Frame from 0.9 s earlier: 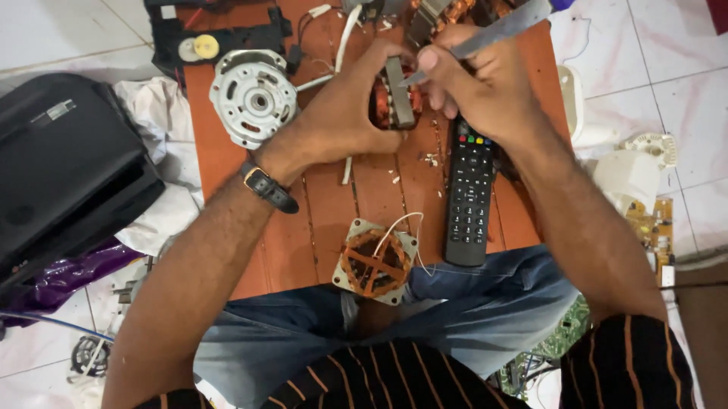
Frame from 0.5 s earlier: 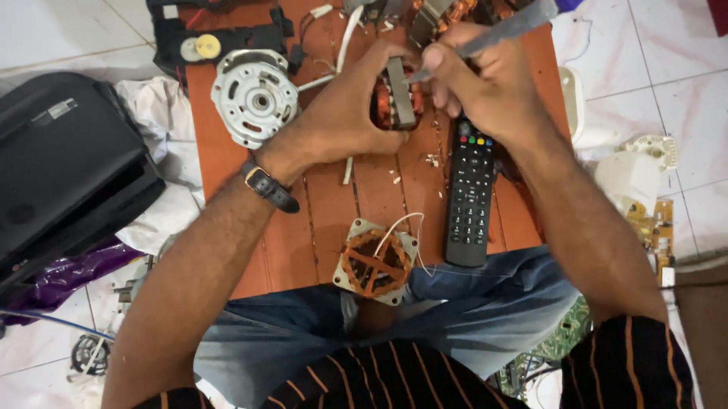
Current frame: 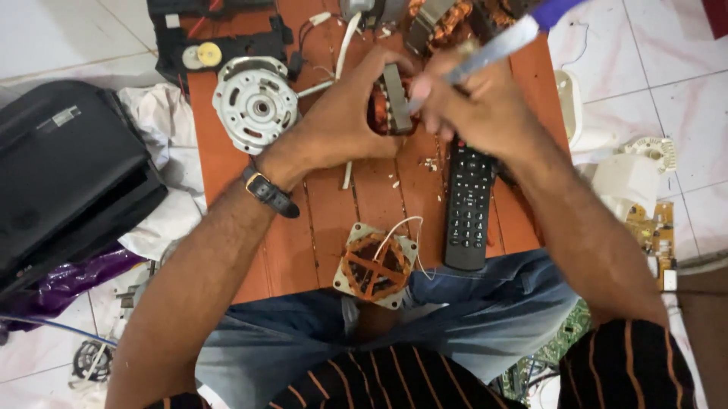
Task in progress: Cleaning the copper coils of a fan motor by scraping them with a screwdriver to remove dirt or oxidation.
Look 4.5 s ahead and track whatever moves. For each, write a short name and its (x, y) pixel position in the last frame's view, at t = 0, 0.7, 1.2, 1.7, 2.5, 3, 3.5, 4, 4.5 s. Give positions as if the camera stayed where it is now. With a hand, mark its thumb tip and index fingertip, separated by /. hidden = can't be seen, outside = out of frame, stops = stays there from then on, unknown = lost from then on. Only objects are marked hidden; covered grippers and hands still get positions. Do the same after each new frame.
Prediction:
motor stator with reddish copper coils: (395, 99) (395, 101) (397, 101) (401, 102) (399, 96) (404, 77) (411, 65) (414, 93) (409, 95)
knife with purple handle: (512, 39) (513, 38) (524, 33) (514, 34) (508, 38) outside outside (547, 8) (519, 21)
left hand: (390, 146)/(408, 72) (392, 148)/(407, 77) (391, 146)/(412, 69) (397, 148)/(419, 67) (395, 143)/(419, 67) (415, 122)/(425, 22) (416, 121)/(406, 18) (418, 143)/(415, 39) (401, 139)/(419, 52)
right hand: (419, 87)/(424, 108) (418, 86)/(421, 103) (433, 74)/(433, 89) (430, 68)/(435, 82) (428, 104)/(424, 101) (479, 20)/(481, 56) (483, 9)/(486, 49) (451, 42)/(458, 74) (469, 35)/(473, 72)

